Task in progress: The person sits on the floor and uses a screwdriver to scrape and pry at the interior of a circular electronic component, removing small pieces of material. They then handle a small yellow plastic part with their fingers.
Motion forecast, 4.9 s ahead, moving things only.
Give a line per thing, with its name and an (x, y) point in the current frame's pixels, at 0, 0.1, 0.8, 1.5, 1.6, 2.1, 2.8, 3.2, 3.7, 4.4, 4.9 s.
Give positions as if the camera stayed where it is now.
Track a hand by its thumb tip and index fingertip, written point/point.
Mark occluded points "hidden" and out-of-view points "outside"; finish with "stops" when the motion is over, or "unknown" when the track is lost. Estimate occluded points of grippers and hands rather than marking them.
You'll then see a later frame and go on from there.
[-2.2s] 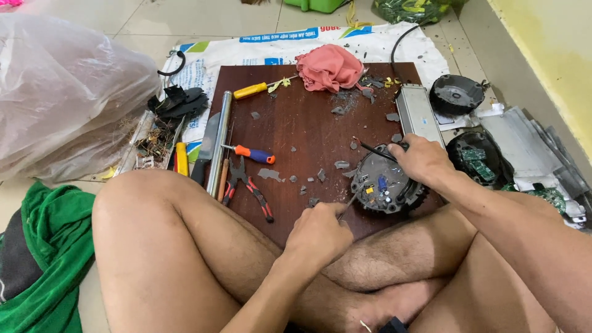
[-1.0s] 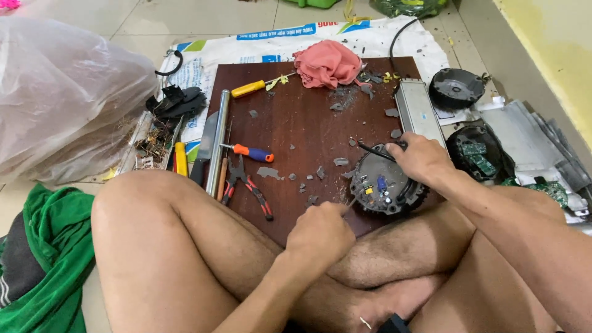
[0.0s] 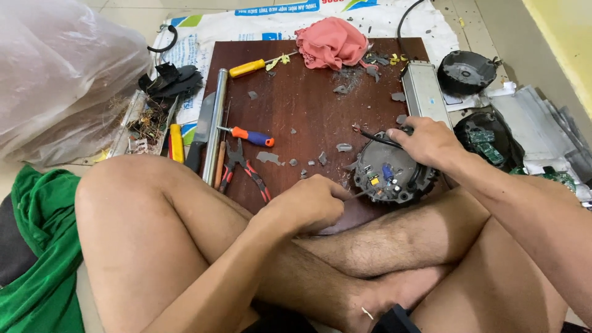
long screwdriver with dark blue handle: (345, 201) (344, 200) (336, 196) (342, 198) (346, 196) (358, 204) (373, 215) (375, 226) (376, 224) (376, 222) (350, 199)
left hand: (332, 211)/(351, 206) (334, 213)/(352, 208) (327, 203)/(340, 199) (329, 200)/(346, 198) (329, 205)/(350, 202) (358, 199)/(353, 196) (369, 233)/(371, 213) (366, 201)/(376, 201) (364, 188)/(365, 190) (372, 203)/(369, 196) (347, 208)/(348, 203)
right hand: (394, 129)/(405, 129) (393, 130)/(404, 130) (393, 131)/(404, 132) (390, 135)/(402, 133) (392, 133)/(403, 133) (395, 129)/(405, 128) (415, 131)/(431, 131) (420, 136)/(435, 140) (410, 133)/(425, 134) (422, 133)/(438, 135) (413, 131)/(427, 130)

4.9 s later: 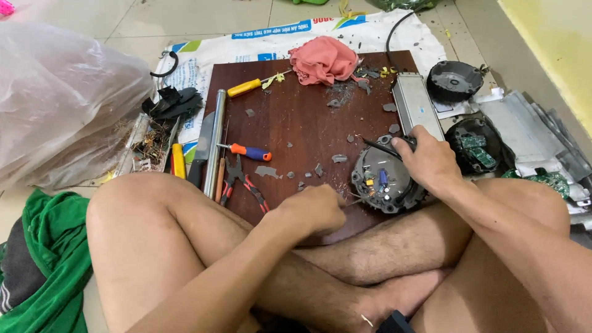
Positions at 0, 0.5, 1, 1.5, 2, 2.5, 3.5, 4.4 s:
round black electronic housing with grey potting and cable: (388, 176) (389, 176) (389, 180) (394, 183) (378, 189) (382, 179) (380, 181) (386, 179)
long screwdriver with dark blue handle: (341, 207) (349, 195) (338, 198) (332, 214) (317, 226) (324, 218) (337, 202) hidden
left hand: (338, 216)/(341, 212) (334, 219)/(335, 221) (318, 207)/(340, 201) (318, 224)/(334, 211) (308, 237)/(318, 233) (337, 218)/(338, 224) (320, 208)/(312, 207) (352, 188)/(334, 184)
right hand: (399, 140)/(413, 139) (397, 141)/(412, 139) (395, 149)/(408, 143) (387, 151)/(401, 143) (384, 155)/(402, 155) (388, 144)/(404, 144) (386, 149)/(390, 143) (386, 142)/(390, 140)

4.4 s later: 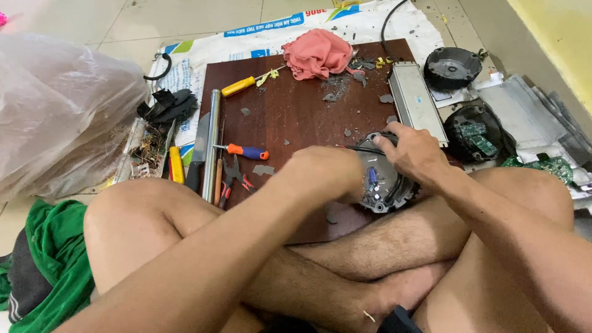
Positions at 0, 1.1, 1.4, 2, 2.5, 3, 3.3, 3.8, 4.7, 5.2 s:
long screwdriver with dark blue handle: hidden (353, 214) (338, 208) (334, 209) (347, 218) (361, 229) (359, 228) (324, 227) (326, 214) (330, 208)
left hand: (346, 184)/(329, 181) (357, 229)/(358, 217) (337, 217)/(338, 209) (335, 219)/(335, 215) (346, 235)/(347, 239) (361, 237)/(362, 229) (360, 244)/(357, 224) (318, 238)/(329, 234) (321, 224)/(331, 216) (320, 219)/(331, 215)
right hand: (380, 136)/(385, 133) (399, 136)/(410, 129) (391, 132)/(401, 129) (388, 137)/(399, 134) (386, 139)/(396, 136) (399, 139)/(415, 135) (411, 137)/(424, 135) (401, 143)/(408, 136) (381, 146)/(411, 141) (381, 150)/(393, 138)

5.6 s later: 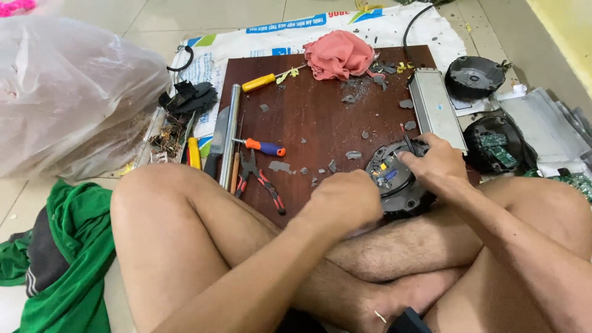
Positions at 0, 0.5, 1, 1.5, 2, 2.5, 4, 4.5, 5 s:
long screwdriver with dark blue handle: (353, 198) (357, 194) (362, 190) (361, 179) (386, 187) (407, 209) (368, 194) (346, 199) (334, 191)
left hand: (357, 199)/(360, 206) (376, 203)/(368, 209) (357, 196)/(364, 191) (351, 185)/(355, 185) (408, 234)/(384, 187) (429, 212)/(398, 183) (363, 211)/(368, 200) (335, 214)/(344, 207) (332, 203)/(334, 199)
right hand: (403, 153)/(416, 141) (413, 156)/(432, 146) (408, 147)/(423, 136) (397, 150)/(407, 135) (400, 145)/(411, 134) (403, 145)/(419, 135) (397, 151)/(413, 140) (383, 159)/(394, 145) (376, 158)/(385, 145)

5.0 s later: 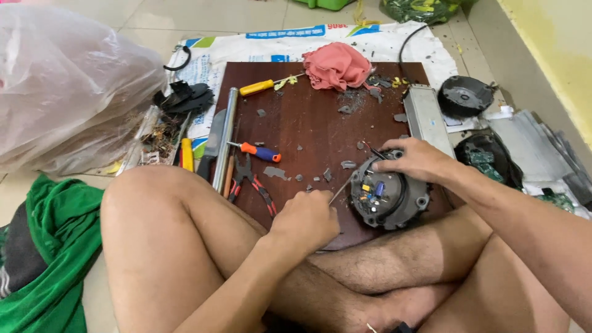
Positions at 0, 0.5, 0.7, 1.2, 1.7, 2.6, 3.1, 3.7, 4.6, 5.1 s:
round black electronic housing with grey potting and cable: (389, 190) (381, 183) (382, 181) (374, 181) (375, 182) (382, 181) (377, 190) (373, 184) (375, 189) (373, 190)
long screwdriver with dark blue handle: (331, 201) (323, 184) (320, 189) (326, 196) (316, 195) (302, 192) (311, 188) (318, 217) (320, 214) hidden
left hand: (329, 213)/(330, 209) (302, 201)/(312, 196) (305, 205)/(311, 199) (303, 212)/(308, 213) (315, 207)/(319, 213) (296, 194)/(305, 192) (298, 208)/(301, 201) (314, 224)/(319, 218) (309, 218)/(314, 214) (326, 235)/(334, 232)
right hand: (372, 168)/(381, 155) (379, 162)/(418, 143) (393, 175)/(405, 146) (357, 152)/(361, 147) (358, 154)/(360, 147) (368, 147)/(372, 150) (353, 158)/(363, 155) (386, 150)/(392, 149) (370, 160)/(379, 150) (372, 159)/(383, 150)

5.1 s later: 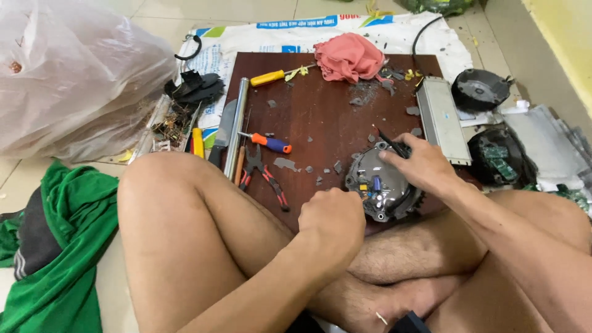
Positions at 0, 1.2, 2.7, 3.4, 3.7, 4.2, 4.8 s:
round black electronic housing with grey potting and cable: (383, 182) (389, 178) (390, 180) (388, 183) (392, 179) stops
long screwdriver with dark blue handle: hidden (364, 218) (341, 201) (338, 204) (320, 226) (364, 210) (340, 197)
left hand: (338, 225)/(345, 223) (370, 243)/(371, 226) (331, 213)/(340, 214) (328, 213)/(336, 215) (347, 213)/(337, 231) (365, 232)/(365, 232) (332, 203)/(337, 200)
right hand: (383, 151)/(395, 142) (399, 151)/(414, 142) (396, 151)/(410, 146) (390, 155)/(402, 146) (394, 148)/(405, 144) (410, 150)/(422, 146) (398, 146)/(411, 140)

